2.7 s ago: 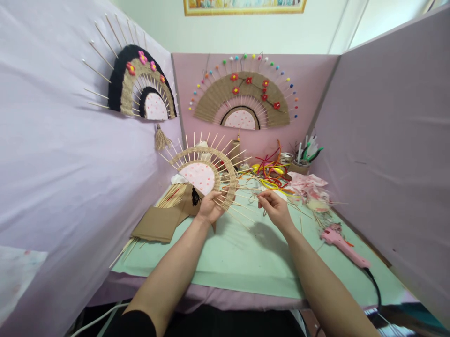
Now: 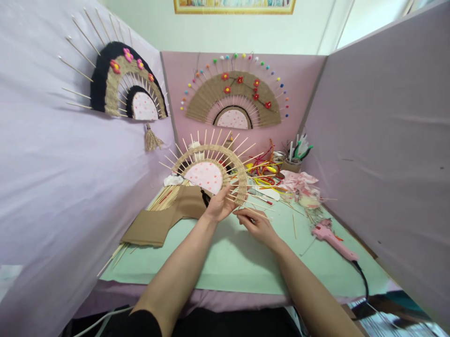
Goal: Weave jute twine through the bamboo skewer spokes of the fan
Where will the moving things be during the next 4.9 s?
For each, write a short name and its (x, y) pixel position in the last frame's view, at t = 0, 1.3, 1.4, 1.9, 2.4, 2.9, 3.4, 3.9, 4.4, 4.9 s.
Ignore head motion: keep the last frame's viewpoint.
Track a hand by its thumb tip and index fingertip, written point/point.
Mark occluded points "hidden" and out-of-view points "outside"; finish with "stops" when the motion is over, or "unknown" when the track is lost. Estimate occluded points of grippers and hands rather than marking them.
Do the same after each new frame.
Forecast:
woven skewer fan with pink center: (212, 173) (205, 175) (204, 175) (203, 176) (205, 178) (212, 181) stops
loose jute twine strand: (238, 215) (259, 211) (260, 212) (260, 214) (236, 211) (254, 199) (253, 201) (255, 201) (266, 204) (266, 202)
left hand: (231, 184)/(242, 182) (226, 187)/(234, 185) (226, 187)/(233, 185) (226, 187)/(234, 185) (224, 186)/(233, 186) (234, 193)/(241, 192) (232, 191)/(238, 191) (230, 190)/(236, 188) (228, 189)/(233, 186) (230, 191)/(238, 189)
right hand: (239, 215)/(232, 215) (260, 213)/(260, 214) (262, 212)/(261, 214) (263, 217)/(261, 218) (238, 214)/(237, 219) (254, 197)/(253, 199) (252, 200)/(252, 200) (255, 200)/(256, 203) (267, 204)/(266, 204) (266, 200)/(266, 203)

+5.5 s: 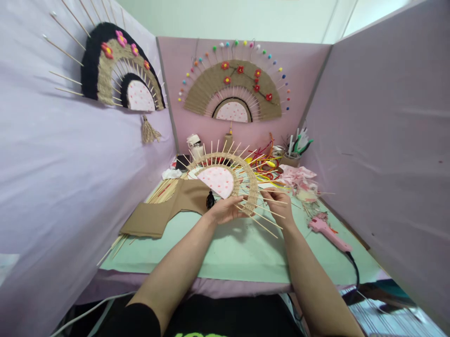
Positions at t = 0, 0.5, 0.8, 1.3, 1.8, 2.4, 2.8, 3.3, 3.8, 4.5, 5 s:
woven skewer fan with pink center: (223, 178) (221, 176) (218, 174) (212, 173) (217, 173) (232, 181) (227, 176) (218, 172) (219, 171) (210, 189) (203, 217)
loose jute twine strand: (262, 192) (265, 190) (268, 192) (278, 193) (274, 191) (273, 190) (276, 191) (279, 189) (287, 185) (247, 188) (232, 190)
left hand: (243, 198)/(252, 197) (242, 197)/(251, 195) (239, 195)/(248, 193) (234, 191)/(241, 188) (235, 195)/(243, 193) (241, 205)/(254, 193) (237, 202)/(246, 184) (232, 197)/(240, 181) (231, 198)/(238, 179) (221, 216)/(229, 196) (216, 241)/(225, 225)
right hand: (261, 190)/(261, 194) (264, 190)/(264, 193) (266, 190)/(268, 194) (276, 193)/(276, 195) (267, 191)/(267, 195) (264, 190)/(265, 194) (269, 190)/(270, 193) (272, 190)/(272, 189) (277, 188)/(277, 187) (240, 186)/(240, 189) (244, 197)/(239, 198)

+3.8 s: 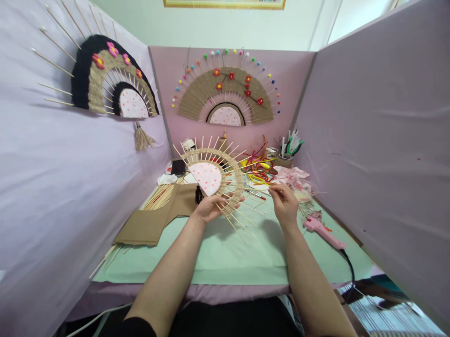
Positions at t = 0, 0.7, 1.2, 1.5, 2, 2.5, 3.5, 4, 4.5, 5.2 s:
woven skewer fan with pink center: (214, 175) (205, 193) (198, 222) (201, 224) (209, 227) stops
small jute twine ball: hidden hidden (213, 176) (213, 176) (212, 175) (244, 160) (254, 170) (252, 173) (230, 189) (236, 182)
loose jute twine strand: (269, 188) (234, 192) (223, 195) (214, 186) (214, 186) (214, 186) (238, 182) (233, 191) hidden hidden
left hand: (226, 202)/(233, 183) (216, 220)/(224, 199) (212, 246)/(221, 229) (210, 239)/(224, 248) (212, 271)/(226, 267) (220, 229)/(228, 225) (241, 182)/(242, 185) (266, 212)/(274, 211) (231, 193)/(230, 183) (228, 190)/(226, 187)
right hand: (271, 190)/(270, 189) (234, 189)/(235, 192) (240, 200)/(235, 201) (227, 176)/(224, 173) (212, 179)/(212, 172) (246, 164)/(248, 154) (254, 174)/(255, 165) (255, 179)/(254, 167) (233, 196)/(231, 183) (241, 185)/(241, 178)

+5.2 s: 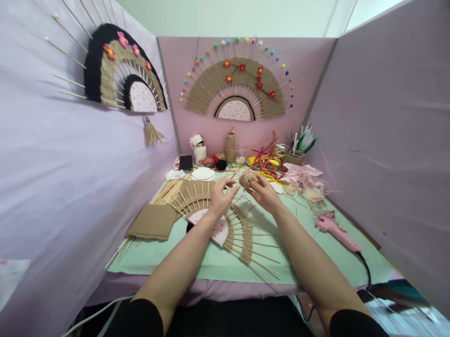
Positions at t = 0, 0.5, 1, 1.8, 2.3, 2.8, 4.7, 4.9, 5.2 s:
small jute twine ball: (247, 179) (234, 182) (238, 188) (226, 179) (203, 166) (229, 172) (216, 158) (226, 152) (234, 164)
loose jute twine strand: hidden hidden hidden (261, 183) (349, 167) (306, 221) (281, 187) (280, 184) (279, 184)
left hand: (238, 186)/(236, 183) (237, 186)/(234, 179) (237, 196)/(238, 192) (223, 182)/(222, 177) (201, 159)/(205, 159) (229, 165)/(232, 167) (218, 157)/(214, 155) (228, 151)/(223, 149) (230, 156)/(225, 152)
right hand: (251, 182)/(251, 174) (240, 191)/(243, 183) (244, 190)/(243, 190) (267, 177)/(266, 179) (358, 172)/(358, 172) (312, 187)/(319, 183) (279, 178)/(281, 177) stops

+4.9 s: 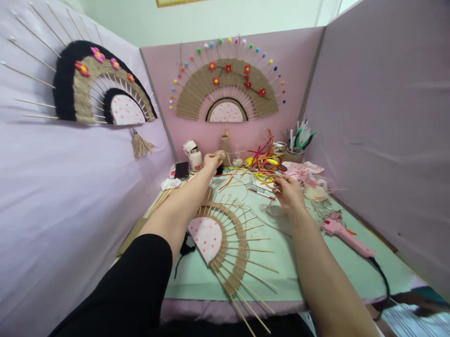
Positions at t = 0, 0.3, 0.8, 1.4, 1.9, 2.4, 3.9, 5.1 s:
woven skewer fan with pink center: (217, 237) (217, 237) (216, 237) (213, 228) (197, 187) (212, 181) (210, 182) (201, 181)
small jute twine ball: (220, 156) (230, 168) (230, 168) (230, 168) hidden hidden hidden hidden
loose jute twine strand: (276, 187) (275, 187) (295, 219) (238, 205) (255, 192) (275, 186) (238, 205) (251, 191)
left hand: (222, 156)/(216, 154) (222, 161)/(218, 158) (193, 249)/(192, 243) (210, 241)/(210, 233) (184, 201)/(191, 195) (196, 191)/(209, 186) (199, 214)/(220, 196) (190, 211)/(210, 195)
right hand: (274, 180)/(277, 178) (272, 179)/(275, 178) (237, 206)/(236, 200) (237, 208)/(236, 203) (255, 188)/(257, 183) (272, 182)/(275, 180) (235, 199)/(241, 206) (252, 187)/(252, 188)

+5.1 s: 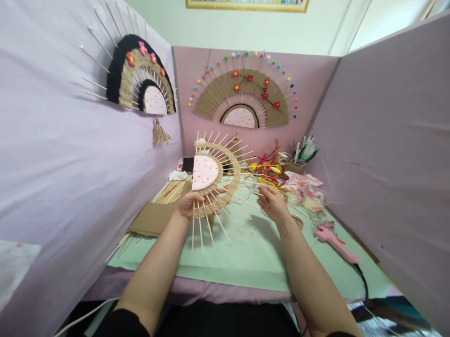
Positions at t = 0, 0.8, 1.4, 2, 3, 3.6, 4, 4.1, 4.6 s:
woven skewer fan with pink center: (214, 175) (224, 181) (220, 178) (233, 188) (236, 193) (245, 171) (246, 171) (248, 171) (235, 172)
loose jute twine strand: (259, 190) (262, 188) (272, 182) (266, 188) hidden (294, 222) stops
left hand: (204, 199)/(223, 189) (211, 206)/(230, 189) (208, 202)/(227, 188) (210, 213)/(233, 197) (212, 217)/(235, 209) (234, 207)/(242, 193) (235, 192)/(239, 187) (232, 189)/(238, 182) (227, 183)/(232, 174)
right hand: (261, 186)/(260, 188) (262, 185)/(261, 186) (274, 183)/(272, 183) (265, 184)/(263, 186) unknown

